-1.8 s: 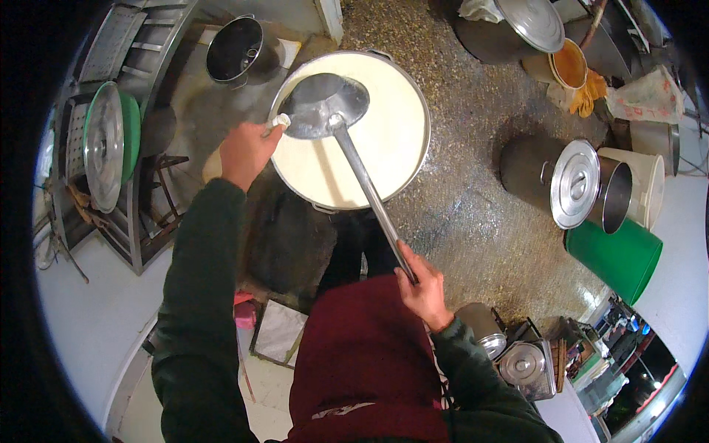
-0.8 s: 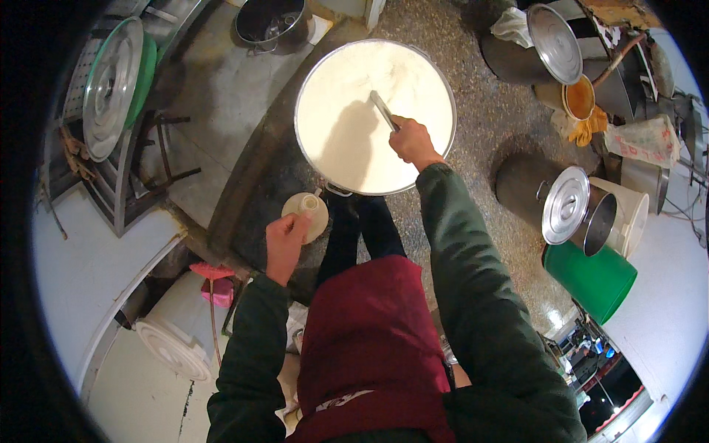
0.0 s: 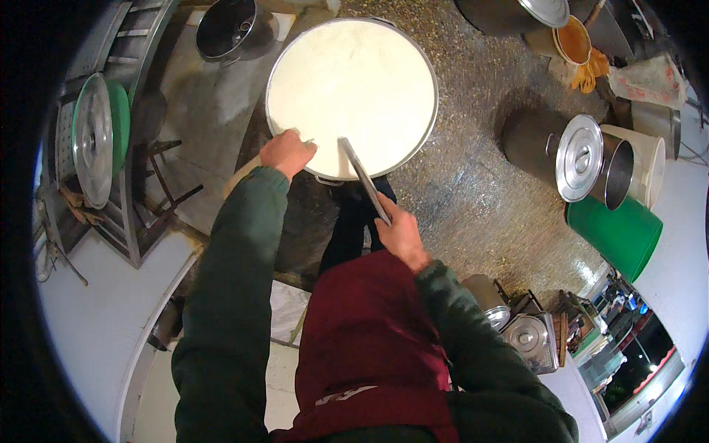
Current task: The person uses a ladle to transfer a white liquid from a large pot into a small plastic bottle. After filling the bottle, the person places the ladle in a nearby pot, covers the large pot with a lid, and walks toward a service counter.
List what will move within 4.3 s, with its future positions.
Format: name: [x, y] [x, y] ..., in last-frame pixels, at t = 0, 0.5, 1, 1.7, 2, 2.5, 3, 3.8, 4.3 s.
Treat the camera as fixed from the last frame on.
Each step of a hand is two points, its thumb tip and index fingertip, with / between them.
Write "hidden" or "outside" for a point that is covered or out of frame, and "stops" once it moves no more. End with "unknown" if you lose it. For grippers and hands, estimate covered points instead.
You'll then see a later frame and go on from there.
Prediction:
long-handled metal ladle: [361, 174] [365, 179] [367, 116] [350, 83] [356, 91] [359, 129] [367, 181] [365, 125] [359, 89]
small beige plastic bottle with spout: [246, 177] [239, 134] [242, 147] [281, 210] [273, 213] [237, 204] [243, 156] [225, 152] [296, 200]
left hand: [314, 144]/[298, 148] [311, 123]/[303, 122] [242, 111]/[235, 112] [279, 190]/[279, 206] [273, 184]/[271, 204] [292, 159]/[277, 170] [312, 138]/[306, 135] [297, 104]/[277, 118] [287, 186]/[289, 212]
right hand: [378, 221]/[380, 194] [399, 276]/[403, 249] [388, 234]/[393, 202] [378, 127]/[374, 106] [376, 117]/[372, 101] [372, 152]/[370, 133] [393, 240]/[394, 212] [412, 236]/[414, 206] [390, 143]/[388, 120]

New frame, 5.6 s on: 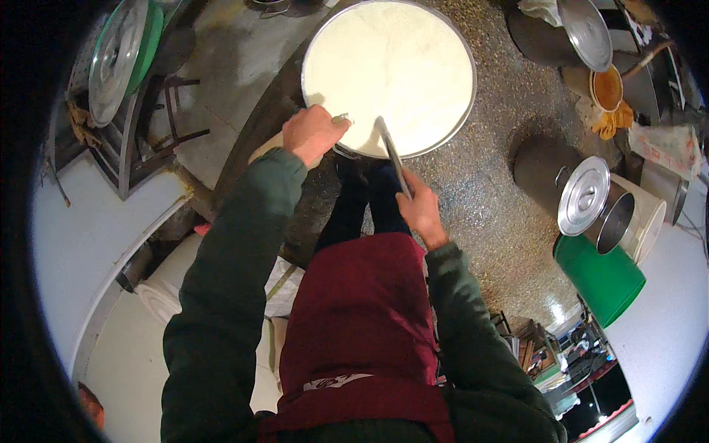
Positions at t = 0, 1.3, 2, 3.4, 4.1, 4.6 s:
long-handled metal ladle: [391, 150] [410, 73] [403, 69] [390, 160] [411, 82] [408, 63]
small beige plastic bottle with spout: [271, 148] [318, 145] [295, 178] [277, 91] [315, 115] [311, 170]
left hand: [346, 125]/[326, 130] [319, 131]/[307, 156] [300, 176]/[291, 199] [352, 103]/[347, 99] [329, 91]/[308, 115] [311, 163]/[304, 187]
right hand: [400, 194]/[404, 168] [423, 175]/[434, 146] [421, 98]/[420, 83] [407, 260]/[416, 233] [422, 190]/[433, 160] [425, 107]/[429, 86]

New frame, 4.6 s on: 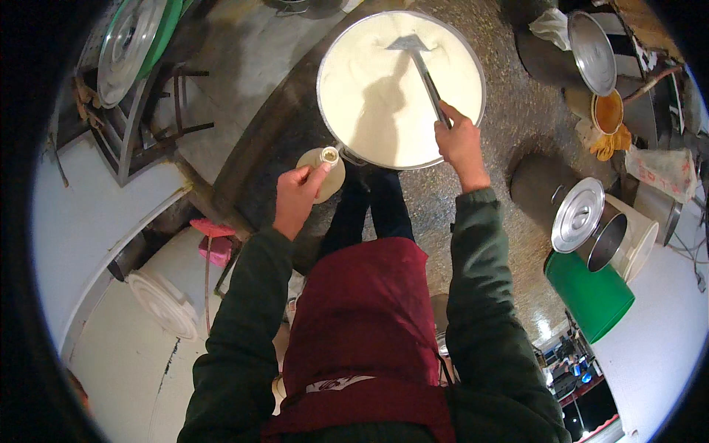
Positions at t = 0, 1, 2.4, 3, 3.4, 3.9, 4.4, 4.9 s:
long-handled metal ladle: [425, 78] [406, 125] [424, 120] [420, 78] [417, 78] [409, 105] [395, 158] [399, 178]
small beige plastic bottle with spout: [323, 174] [308, 160] [329, 103] [327, 170] [308, 177] [303, 176] [319, 162] [295, 113]
left hand: [324, 167]/[315, 190] [320, 145]/[305, 161] [357, 91]/[332, 101] [328, 161]/[316, 184] [310, 174]/[303, 196] [305, 169]/[294, 193] [341, 140]/[324, 150] [369, 128]/[362, 125]
right hand: [438, 122]/[443, 102] [412, 146]/[414, 129] [431, 238]/[445, 209] [434, 137]/[440, 117] [432, 109]/[431, 94] [417, 125]/[416, 112] [400, 198]/[407, 174] [408, 263]/[417, 237]

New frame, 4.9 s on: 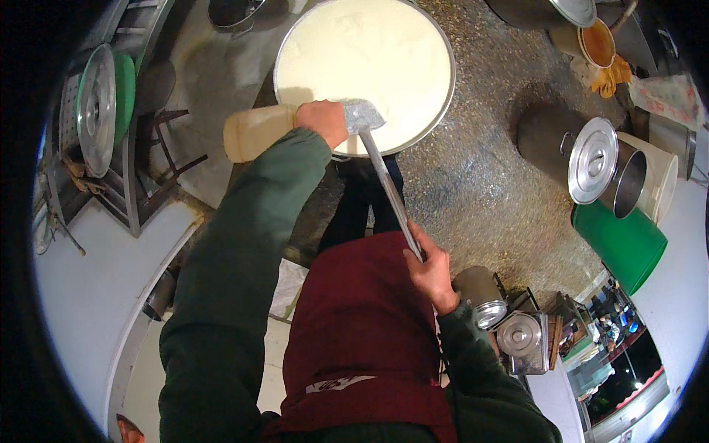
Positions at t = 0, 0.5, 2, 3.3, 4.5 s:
long-handled metal ladle: [379, 166] [375, 133] [376, 72] [370, 162] [369, 64]
small beige plastic bottle with spout: [259, 132] [234, 109] [280, 195] [252, 114] [295, 184]
left hand: [336, 124]/[329, 123] [326, 85]/[306, 88] [277, 191]/[280, 215] [329, 111]/[326, 111] [289, 179]/[290, 204]
right hand: [407, 252]/[411, 223] [415, 254]/[421, 223] [392, 95]/[390, 77] [401, 256]/[405, 227] [397, 128]/[400, 101]

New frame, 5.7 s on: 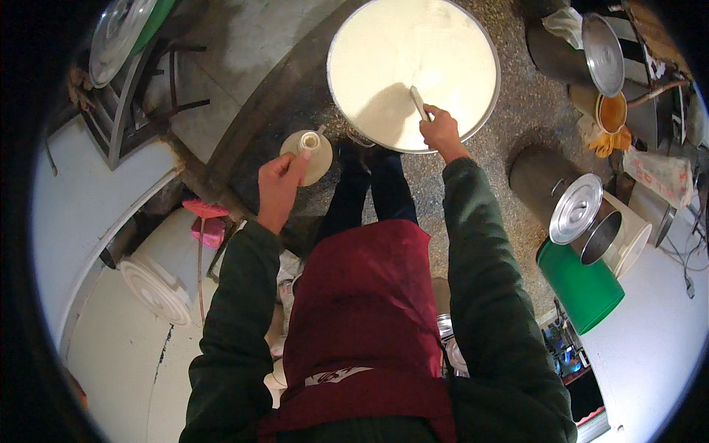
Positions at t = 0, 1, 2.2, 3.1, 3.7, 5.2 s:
long-handled metal ladle: [419, 103] [409, 170] [445, 84] [436, 69] [419, 94] [402, 159]
small beige plastic bottle with spout: [307, 156] [285, 125] [341, 113] [308, 170] [304, 170] [292, 76]
left hand: [305, 154]/[298, 178] [372, 118]/[347, 121] [348, 95]/[328, 120] [305, 167]/[302, 190] [300, 169]/[297, 192] [371, 94]/[367, 93]
right hand: [423, 122]/[423, 106] [416, 235]/[423, 210] [444, 197]/[460, 169] [444, 98]/[445, 81] [422, 110]/[422, 95] [408, 258]/[420, 231]

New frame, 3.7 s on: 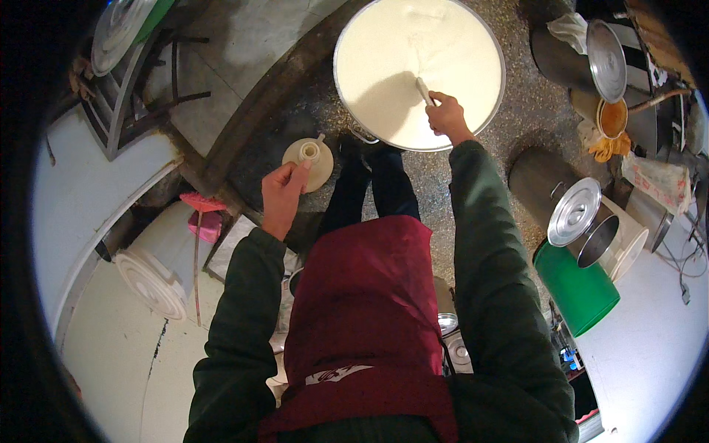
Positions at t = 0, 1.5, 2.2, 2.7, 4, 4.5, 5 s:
long-handled metal ladle: [424, 92] [406, 156] [447, 89] [446, 64] [421, 102] [410, 145] [408, 169]
small beige plastic bottle with spout: [308, 164] [299, 69] [353, 89] [333, 145] [312, 168] [317, 164] [328, 146]
left hand: [304, 162]/[300, 186] [378, 90]/[373, 89] [380, 61]/[348, 76] [333, 138]/[320, 162] [309, 165]/[304, 189] [317, 158]/[307, 182] [342, 135]/[323, 151]
right hand: [427, 108]/[427, 93] [410, 256]/[423, 229] [443, 207]/[458, 177] [450, 135]/[457, 113] [426, 118]/[424, 105] [414, 172]/[417, 156] [414, 227]/[422, 204]

